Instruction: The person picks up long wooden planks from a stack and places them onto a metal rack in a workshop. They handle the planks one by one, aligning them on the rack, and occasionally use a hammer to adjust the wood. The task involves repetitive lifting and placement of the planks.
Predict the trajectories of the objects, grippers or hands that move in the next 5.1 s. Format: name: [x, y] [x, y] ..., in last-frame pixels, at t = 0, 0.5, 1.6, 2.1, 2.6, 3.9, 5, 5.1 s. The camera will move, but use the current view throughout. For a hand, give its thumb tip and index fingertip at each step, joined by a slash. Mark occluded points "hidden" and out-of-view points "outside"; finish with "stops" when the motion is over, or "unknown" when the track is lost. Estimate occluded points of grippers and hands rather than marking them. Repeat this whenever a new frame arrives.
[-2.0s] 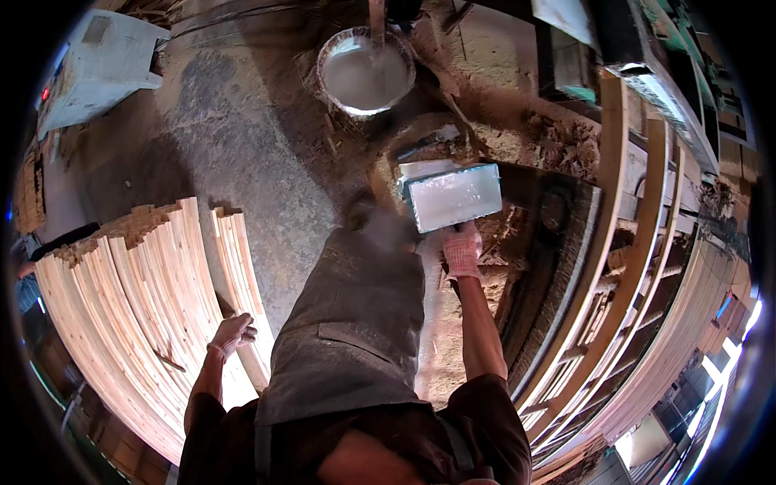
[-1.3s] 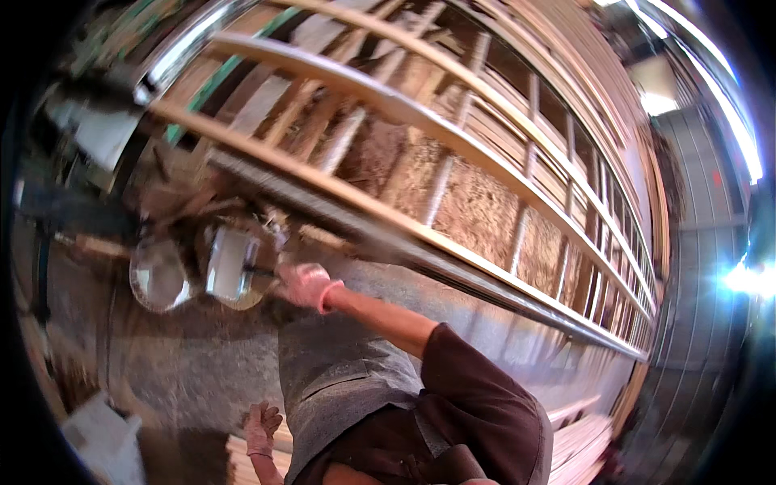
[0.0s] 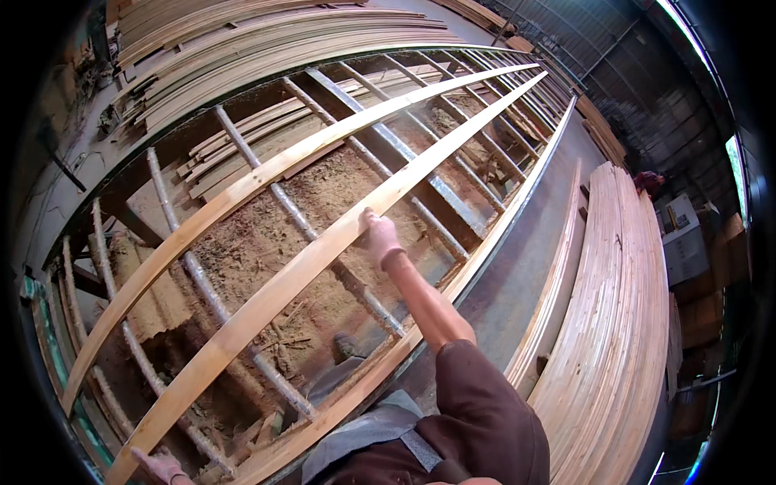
long wooden plank: [346, 230] [268, 246] [98, 392] hidden hidden hidden hidden hidden
left hand: [130, 446]/[135, 441] [125, 417]/[128, 406] [423, 476]/[426, 468] outside outside outside unknown
right hand: [370, 210]/[362, 218] [329, 210]/[333, 218] [165, 351]/[162, 345] outside outside outside outside outside

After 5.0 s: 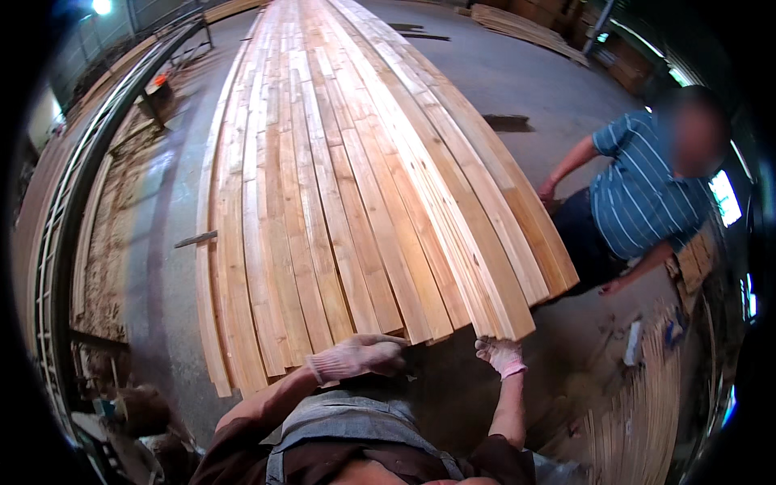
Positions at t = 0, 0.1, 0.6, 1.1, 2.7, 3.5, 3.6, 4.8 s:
bundle of long wooden planks: [443, 200] [431, 203] [442, 210] [435, 213] [316, 193] [191, 235] [185, 241] [81, 277]
left hand: [394, 349]/[402, 348] [437, 346]/[435, 339] [501, 307]/[464, 313] [501, 315]/[482, 311] [311, 267]/[350, 275] [167, 310]/[203, 313] [165, 313]/[200, 317] [102, 368]/[116, 376]
right hand: [508, 329]/[488, 334] [497, 319]/[474, 324] [488, 320]/[466, 321] [491, 308]/[474, 308] [389, 333]/[352, 350] [211, 392]/[208, 379] [207, 393]/[204, 381] [123, 394]/[125, 392]

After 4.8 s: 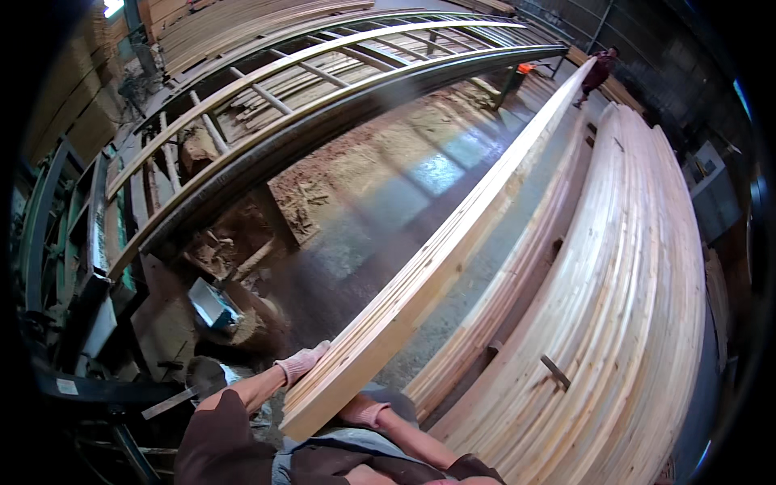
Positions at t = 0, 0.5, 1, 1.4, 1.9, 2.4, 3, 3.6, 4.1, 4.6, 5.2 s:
bundle of long wooden planks: [449, 249] [439, 214] [411, 169] [358, 120] [321, 100] [333, 113] [327, 104] [324, 94] [316, 72] [189, 120] [205, 129]
left hand: [328, 344]/[334, 363] [272, 372]/[270, 378] [309, 231]/[302, 240] [238, 166]/[233, 187] [201, 157]/[203, 157] [215, 173]/[216, 180] [219, 160]/[222, 164] [245, 133]/[241, 147] [244, 125]/[241, 129] [255, 93]/[250, 98] [255, 108]/[251, 125]
right hand: [335, 405]/[330, 392] [435, 231]/[411, 229] [352, 223]/[348, 216] [310, 149]/[307, 139] [265, 107]/[260, 118] [271, 125]/[267, 137] [278, 107]/[272, 125] [294, 111]/[289, 122] [266, 77]/[270, 69] [265, 84]/[268, 78] [279, 92]/[268, 81]

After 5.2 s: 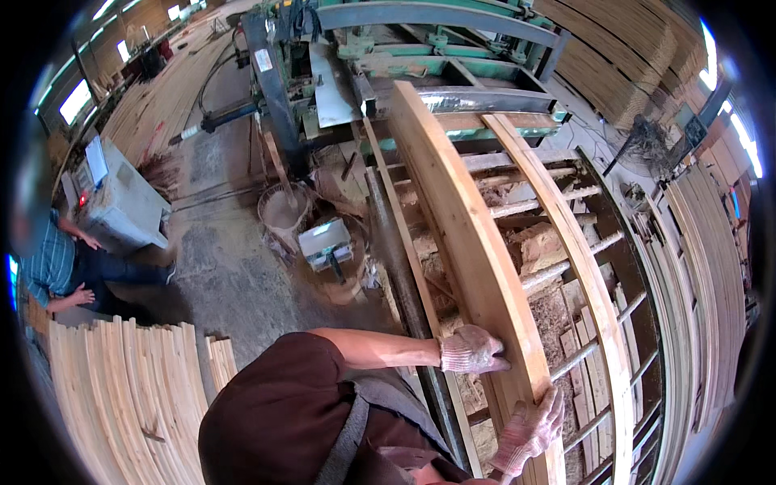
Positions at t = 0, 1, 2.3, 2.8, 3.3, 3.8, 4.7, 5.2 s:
bundle of long wooden planks: [485, 279] [488, 259] [518, 331] [518, 331] [518, 331] [518, 331] [545, 382] [557, 366]
thin wooden plank: hidden [458, 294] [468, 328] [447, 358] [448, 333] [468, 379] stops
left hand: [505, 367]/[484, 354] [473, 403]/[480, 377] [390, 382]/[389, 360] [444, 419]/[455, 380] [492, 401]/[497, 365] [479, 396]/[492, 370] [517, 355]/[498, 345] [518, 338]/[508, 337]
right hand: [527, 406]/[556, 390] [560, 348]/[561, 348] [493, 402]/[504, 398] [451, 428]/[490, 401] [461, 420]/[480, 409] [499, 412]/[515, 399] stops

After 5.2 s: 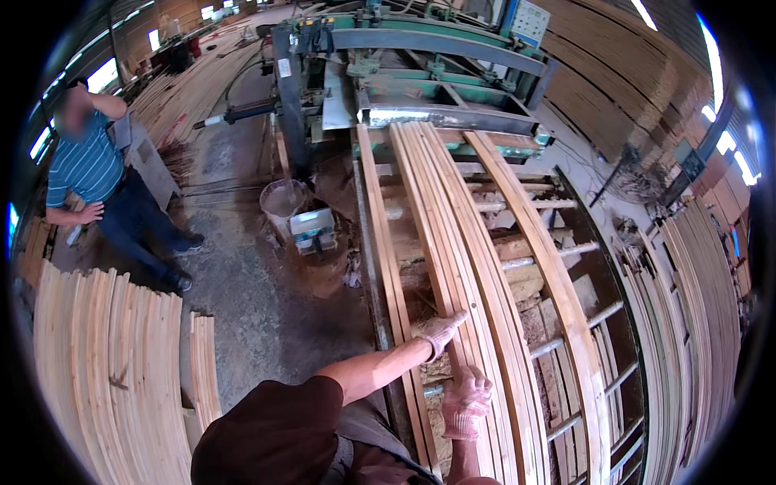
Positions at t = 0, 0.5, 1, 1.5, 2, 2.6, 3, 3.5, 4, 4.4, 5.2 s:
bundle of long wooden planks: [481, 297] [487, 326] [487, 326] [498, 323] [490, 306] [491, 307] [466, 298] [434, 294] [470, 303] [493, 316] outside
thin wooden plank: hidden [434, 299] [429, 313] [416, 297] [416, 297] [416, 297] [416, 297] hidden hidden hidden hidden
thin wooden plank: hidden hidden hidden hidden hidden hidden hidden hidden [452, 295] [452, 295] [474, 349]
left hand: [468, 311]/[462, 317] [456, 312]/[447, 323] [461, 378]/[457, 336] [471, 323]/[456, 331] [482, 310]/[471, 314] [476, 315]/[463, 323] [476, 377]/[474, 327] [463, 356]/[466, 312] [450, 362]/[454, 315] [446, 359]/[449, 314] [452, 354]/[454, 313]
right hand: [452, 385]/[464, 369] [447, 389]/[465, 376] [440, 395]/[456, 398] [466, 401]/[478, 393] [521, 386]/[519, 387] [521, 386]/[516, 389] [502, 401]/[496, 399] [481, 415]/[480, 406] [499, 413]/[492, 409] [521, 402]/[515, 403] [468, 424]/[470, 412]

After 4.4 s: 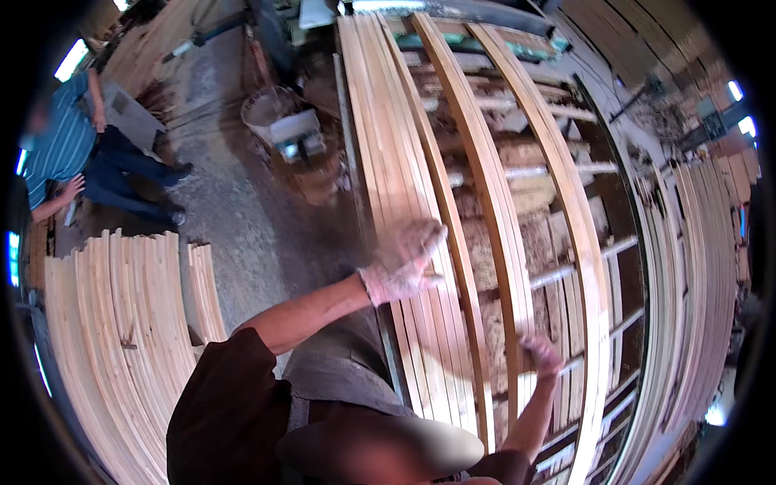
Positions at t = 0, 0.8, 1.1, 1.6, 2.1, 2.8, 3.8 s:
bundle of long wooden planks: [500, 230] [528, 450] stops
thin wooden plank: [456, 242] [475, 273] [467, 394] [486, 436] [472, 435] [476, 438] [484, 415]
left hand: [443, 282]/[446, 228] [450, 276]/[454, 226] [430, 264]/[439, 229] [438, 271]/[444, 231] [447, 250]/[453, 224] [466, 270]/[461, 246] [462, 284]/[486, 266]
right hand: [523, 336]/[517, 334] [464, 362]/[467, 344] [459, 357]/[456, 357] [466, 339]/[466, 336] [448, 344]/[455, 342] [472, 354]/[483, 348] [442, 371]/[447, 376]

